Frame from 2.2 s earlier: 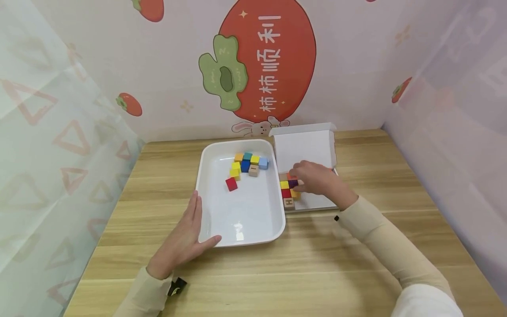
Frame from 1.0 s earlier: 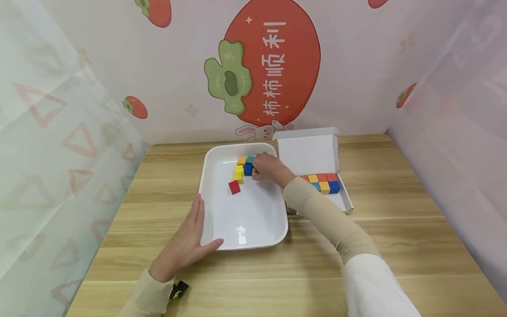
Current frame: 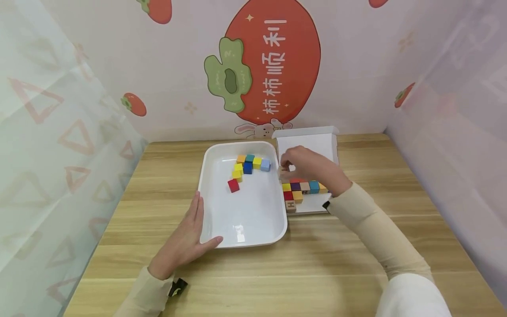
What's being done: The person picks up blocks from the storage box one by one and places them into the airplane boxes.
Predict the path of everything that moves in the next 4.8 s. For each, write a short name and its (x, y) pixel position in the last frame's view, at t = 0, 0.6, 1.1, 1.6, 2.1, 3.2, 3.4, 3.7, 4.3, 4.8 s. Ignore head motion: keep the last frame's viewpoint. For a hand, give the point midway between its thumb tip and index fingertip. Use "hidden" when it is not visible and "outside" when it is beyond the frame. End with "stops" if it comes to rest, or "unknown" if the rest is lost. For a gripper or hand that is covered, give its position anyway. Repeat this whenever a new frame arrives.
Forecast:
wooden letter I block: (285, 174) (303, 199) (300, 203) stops
red block: (234, 186) (234, 186) (234, 186) (234, 186) (234, 186) (231, 186) (230, 187) (233, 179) (278, 178) (308, 186)
right hand: (283, 178) (303, 204) (300, 209) (301, 210) (291, 195) (232, 187) (230, 186) (235, 181) (279, 182) (311, 189)

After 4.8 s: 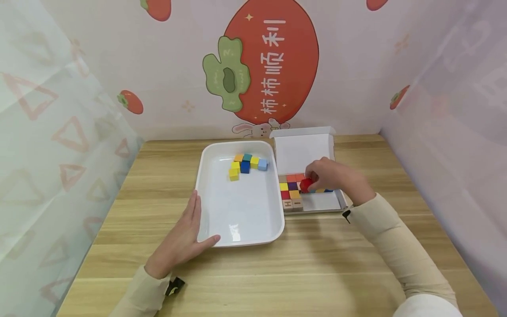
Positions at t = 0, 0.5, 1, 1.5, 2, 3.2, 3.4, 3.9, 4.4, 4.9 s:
red block: (306, 185) (305, 190) (304, 193) stops
light blue block: (262, 165) (262, 165) (262, 165) (262, 165) (262, 165) (261, 166) (266, 166) (281, 166) (306, 188) (308, 201)
right hand: (308, 189) (307, 196) (306, 198) (306, 199) (284, 175) (260, 162) (259, 162) (279, 173) (306, 193) (308, 206)

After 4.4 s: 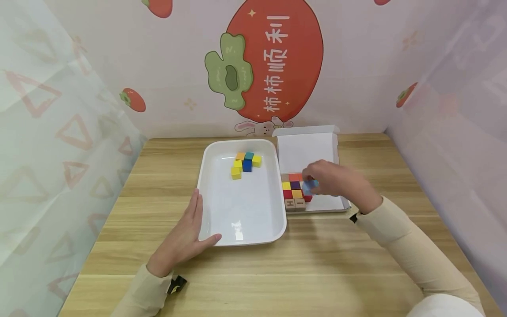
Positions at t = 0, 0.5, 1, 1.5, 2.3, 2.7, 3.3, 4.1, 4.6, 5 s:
light blue block: (309, 188) (311, 201) stops
yellow block: (257, 161) (257, 161) (257, 161) (257, 161) (257, 161) (255, 161) (255, 157) (288, 168) (315, 181) (318, 190)
right hand: (309, 193) (311, 206) (308, 208) (298, 194) (256, 164) (257, 162) (256, 160) (291, 172) (318, 185) (321, 192)

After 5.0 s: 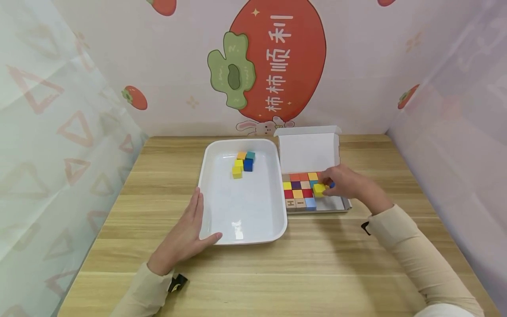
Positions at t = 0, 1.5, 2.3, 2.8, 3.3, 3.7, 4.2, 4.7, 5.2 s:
dark blue block: (248, 166) (248, 166) (248, 166) (247, 165) (253, 161) (279, 162) (319, 179) (322, 198) (322, 199)
right hand: (322, 192) (289, 172) (250, 163) (247, 163) (254, 160) (281, 165) (321, 183) (324, 201) (325, 203)

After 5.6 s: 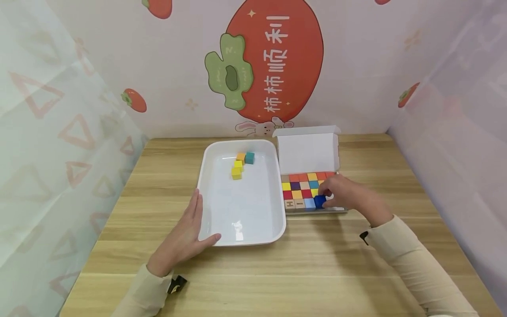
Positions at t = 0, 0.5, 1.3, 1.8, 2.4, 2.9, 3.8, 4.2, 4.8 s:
teal block: (250, 158) (250, 158) (250, 158) (249, 160) (248, 158) (267, 156) (329, 183) (326, 189) (326, 192)
right hand: (322, 205) (320, 204) (264, 161) (249, 153) (248, 152) (266, 158) (329, 186) (327, 191) (326, 195)

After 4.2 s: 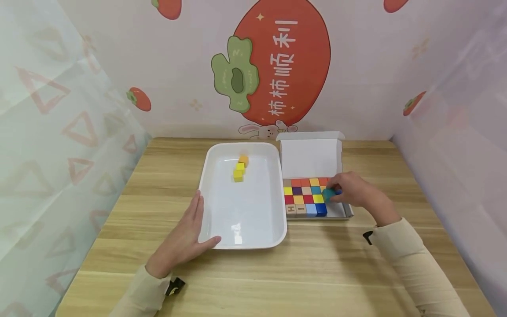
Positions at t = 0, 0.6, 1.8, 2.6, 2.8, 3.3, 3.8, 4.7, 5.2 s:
orange block: (243, 159) (243, 159) (243, 159) (243, 160) (243, 160) (247, 154) (270, 162) (331, 195) (331, 209)
right hand: (329, 197) (328, 201) (285, 171) (246, 162) (246, 161) (248, 157) (273, 165) (335, 198) (336, 211)

